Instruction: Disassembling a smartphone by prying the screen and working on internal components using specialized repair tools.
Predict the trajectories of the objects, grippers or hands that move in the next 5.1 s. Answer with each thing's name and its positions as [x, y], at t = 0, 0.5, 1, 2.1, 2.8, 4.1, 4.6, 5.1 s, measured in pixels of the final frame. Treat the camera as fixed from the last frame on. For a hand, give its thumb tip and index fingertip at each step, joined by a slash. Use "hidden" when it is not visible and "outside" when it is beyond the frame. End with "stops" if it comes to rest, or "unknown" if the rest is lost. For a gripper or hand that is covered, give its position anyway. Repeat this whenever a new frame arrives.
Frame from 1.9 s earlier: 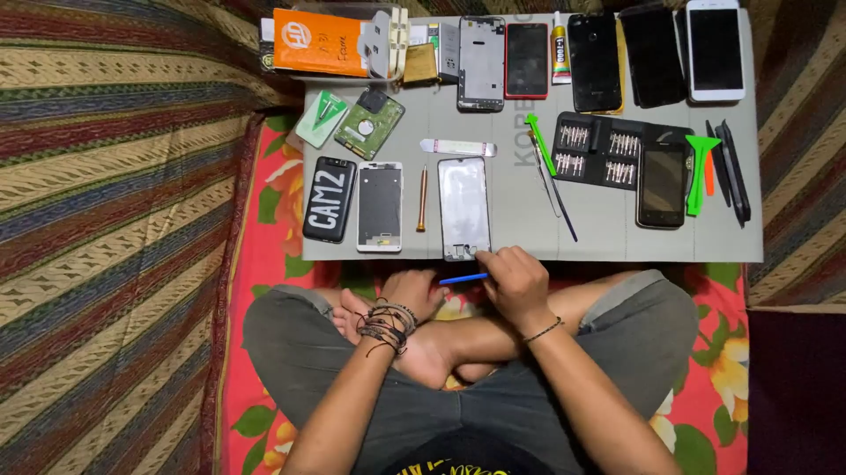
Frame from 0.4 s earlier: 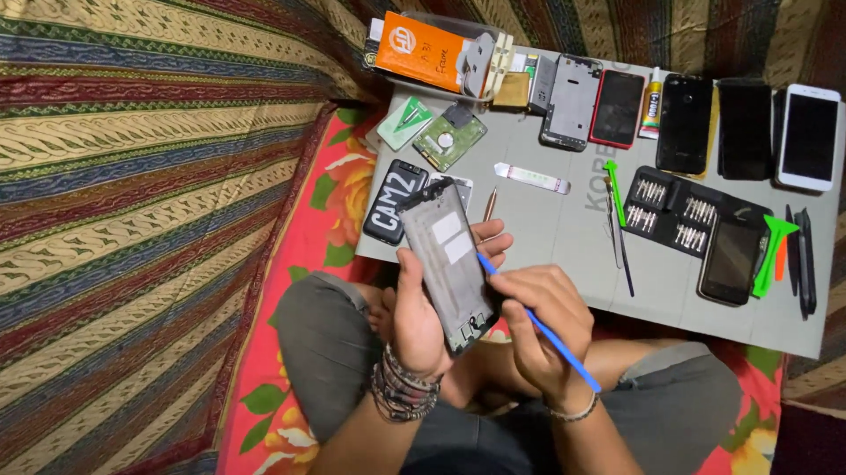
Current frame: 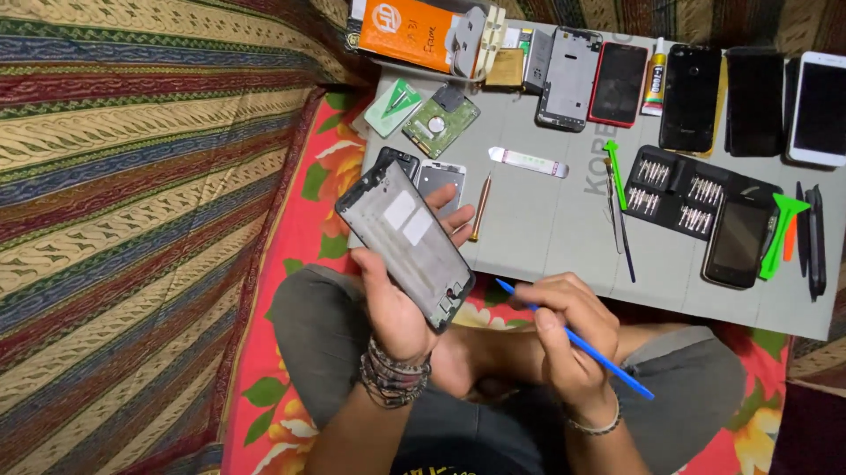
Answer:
blue plastic spudger: [575, 339] [544, 335] [567, 356] [525, 396] [546, 371] [571, 351] [556, 350] [556, 348]
left hand: [354, 254]/[407, 179] [371, 265]/[422, 184] [341, 265]/[404, 186] [329, 303]/[384, 206] [336, 287]/[387, 200] [346, 255]/[398, 189] [352, 259]/[400, 194] [352, 256]/[404, 194]
right hand: [537, 318]/[516, 296] [505, 318]/[502, 299] [524, 338]/[519, 323] [485, 366]/[484, 351] [504, 332]/[505, 319] [529, 313]/[530, 303] [518, 315]/[521, 303] [522, 309]/[524, 300]

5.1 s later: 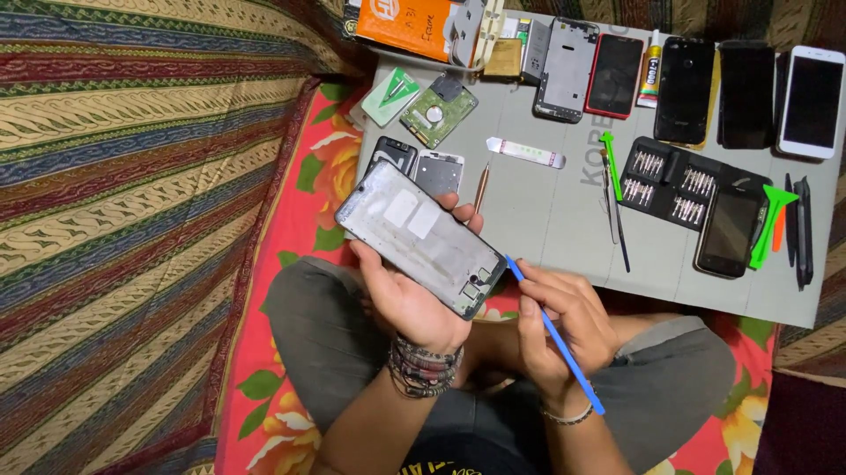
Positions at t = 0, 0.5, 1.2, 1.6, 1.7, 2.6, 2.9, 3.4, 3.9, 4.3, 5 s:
gray phone frame with black rim: [422, 239] [421, 238] [426, 242] [437, 251] [439, 253] [479, 300] [476, 310] [473, 309] [480, 315] [437, 227] [456, 193]
blue plastic spudger: [555, 335] [559, 340] [544, 329] [531, 320] [532, 321] [576, 288] [583, 269] [599, 284] [538, 305] [486, 367] [553, 243]
left hand: [353, 243]/[406, 182] [354, 243]/[402, 181] [364, 246]/[414, 189] [378, 249]/[442, 203] [380, 249]/[442, 210] [435, 256]/[504, 272] [446, 246]/[513, 290] [443, 243]/[508, 292] [468, 251]/[510, 266] [385, 189]/[457, 174] [420, 151]/[479, 163]
right hand: [522, 297]/[524, 288] [527, 305]/[527, 289] [513, 292]/[515, 279] [499, 288]/[502, 275] [499, 285]/[499, 273] [539, 244]/[528, 240] [535, 245]/[525, 238] [549, 252]/[541, 245] [495, 268]/[489, 260] [444, 347]/[438, 331] [533, 224]/[531, 216]

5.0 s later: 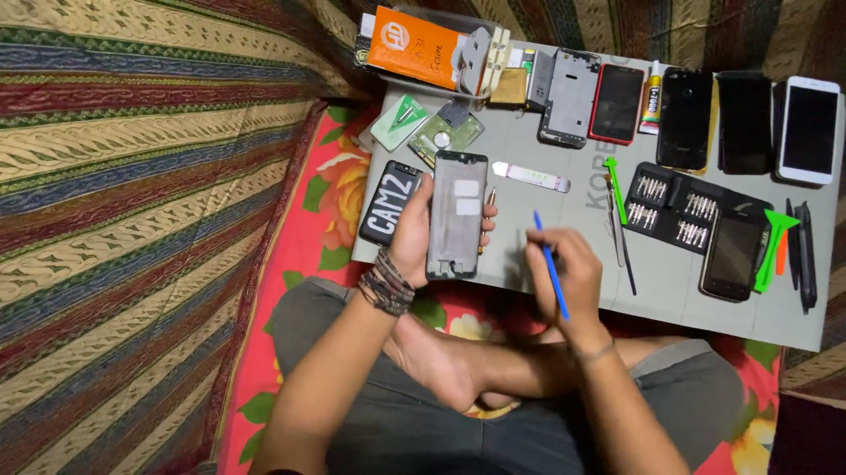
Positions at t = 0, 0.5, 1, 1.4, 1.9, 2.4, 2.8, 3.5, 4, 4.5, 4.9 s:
gray phone frame with black rim: [456, 215] [441, 199] [439, 200] [440, 201] [435, 210] [524, 213] [540, 221] [535, 213] [539, 214] [542, 217] [549, 218]
blue plastic spudger: [551, 265] [554, 242] [542, 243] [510, 252] [525, 256] [599, 244] [613, 239] [616, 239] [621, 245] [608, 238] [608, 239]
left hand: [421, 174]/[478, 186] [410, 155]/[460, 176] [412, 158]/[459, 180] [417, 160]/[456, 184] [407, 164]/[450, 187] [499, 177]/[540, 189] [509, 191]/[558, 193] [507, 188]/[547, 187] [513, 191]/[548, 188] [512, 198]/[540, 197] [525, 194]/[555, 200]
right hand: [531, 245]/[529, 238] [535, 220]/[531, 220] [541, 220]/[533, 210] [510, 233]/[493, 218] [526, 236]/[515, 218] [591, 225]/[593, 202] [600, 218]/[601, 200] [605, 209]/[602, 196] [607, 215]/[603, 205] [594, 208]/[586, 201] [598, 211]/[590, 205]

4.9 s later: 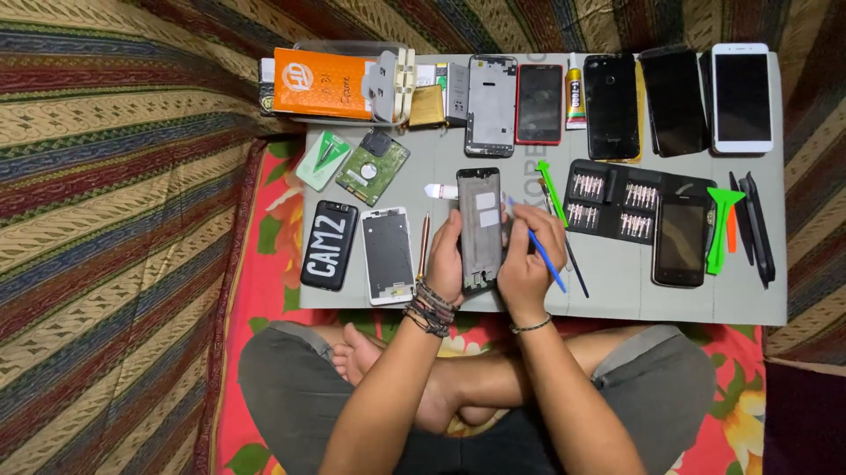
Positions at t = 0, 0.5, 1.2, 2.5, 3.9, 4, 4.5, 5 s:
gray phone frame with black rim: [481, 228] [468, 235] [393, 291] [333, 352] [429, 339] [432, 329] [443, 299] [449, 294]
blue plastic spudger: [535, 244] [551, 285] [504, 342] [480, 333] [469, 345] [471, 340] [485, 281] [480, 259]
left hand: [451, 208]/[485, 208] [433, 214]/[467, 203] [346, 280]/[385, 247] [288, 343]/[340, 308] [392, 293]/[453, 298] [393, 277]/[455, 292] [408, 252]/[459, 267] [414, 255]/[459, 262]
right hand: [521, 217]/[512, 212] [532, 251]/[526, 237] [466, 313]/[452, 306] [464, 333]/[467, 338] [490, 353]/[457, 348] [488, 346]/[458, 343] [496, 285]/[466, 275] [492, 272]/[463, 252]

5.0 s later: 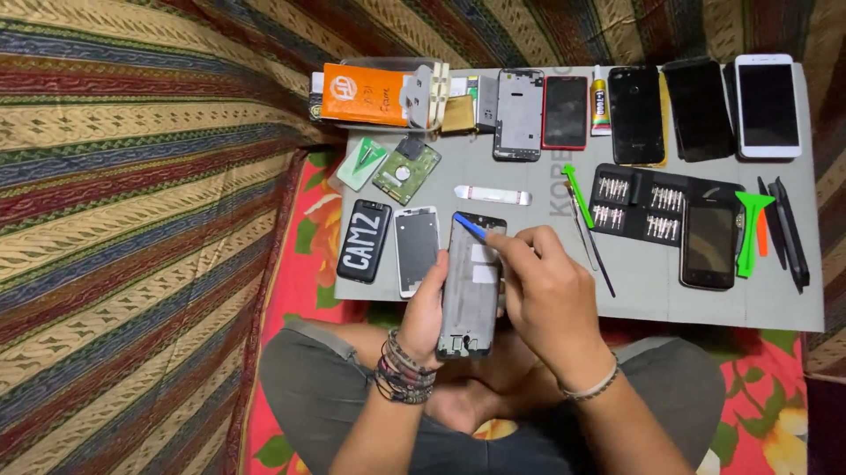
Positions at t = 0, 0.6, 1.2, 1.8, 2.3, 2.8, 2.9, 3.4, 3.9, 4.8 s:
gray phone frame with black rim: [472, 285] [453, 288] [435, 293] [443, 305] [428, 288] [429, 279] [434, 281] [453, 284] [409, 272] [374, 270]
blue plastic spudger: [502, 247] [484, 253] [516, 248] [502, 262] [500, 267] [492, 275] [495, 264] [523, 255] [493, 306] [497, 332]
left hand: [440, 248]/[481, 255] [414, 266]/[451, 246] [391, 262]/[445, 249] [400, 278]/[451, 253] [395, 275]/[424, 243] [404, 277]/[427, 244] [410, 278]/[436, 243] [431, 286]/[458, 257] [375, 266]/[404, 234] [328, 276]/[363, 225]
right hand: [513, 259]/[486, 240] [497, 257]/[468, 246] [522, 249]/[503, 241] [505, 272]/[488, 249] [509, 264]/[486, 259] [498, 270]/[475, 269] [507, 257]/[479, 256] [539, 254]/[508, 251] [489, 301]/[473, 303] [505, 350]/[482, 324]

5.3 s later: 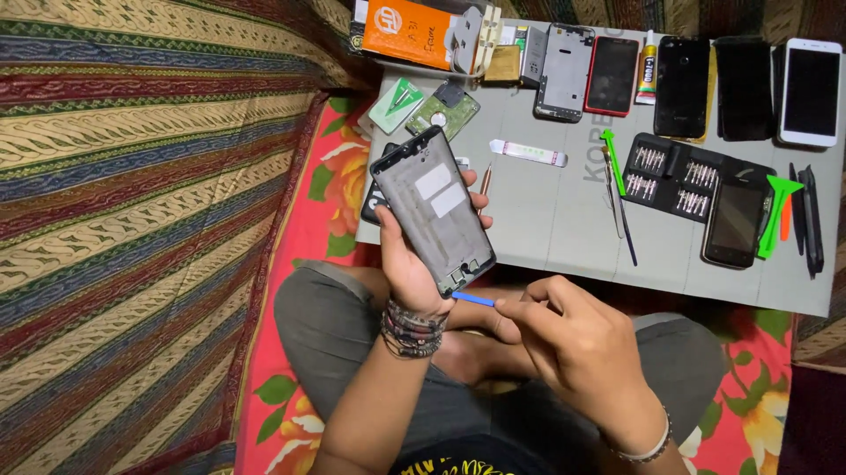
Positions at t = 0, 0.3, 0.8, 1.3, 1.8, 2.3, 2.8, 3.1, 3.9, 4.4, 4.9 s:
gray phone frame with black rim: [432, 211] [469, 217] [505, 240] [519, 263] [508, 252] [488, 209] [497, 224] [508, 249] [491, 277] [484, 252] [494, 253]
blue plastic spudger: [518, 309] [519, 303] [536, 277] [566, 214] [542, 244] [526, 287] [527, 273] [538, 282] [523, 289] [507, 277] [513, 286]
left hand: [378, 205]/[438, 157] [421, 192]/[486, 166] [464, 202]/[542, 204] [486, 224]/[541, 230] [477, 219]/[519, 215] [453, 177]/[509, 166] [466, 188]/[513, 195] [478, 212]/[516, 220] [479, 234]/[504, 253] [461, 224]/[498, 231] [478, 245]/[496, 227]
right hand: [514, 329]/[503, 306] [516, 318]/[504, 295] [542, 291]/[523, 270] [574, 224]/[557, 211] [548, 257]/[531, 237] [532, 301]/[514, 282] [529, 275]/[508, 269] [542, 291]/[527, 282] [525, 308]/[510, 291] [512, 305]/[504, 268] [520, 306]/[511, 275]

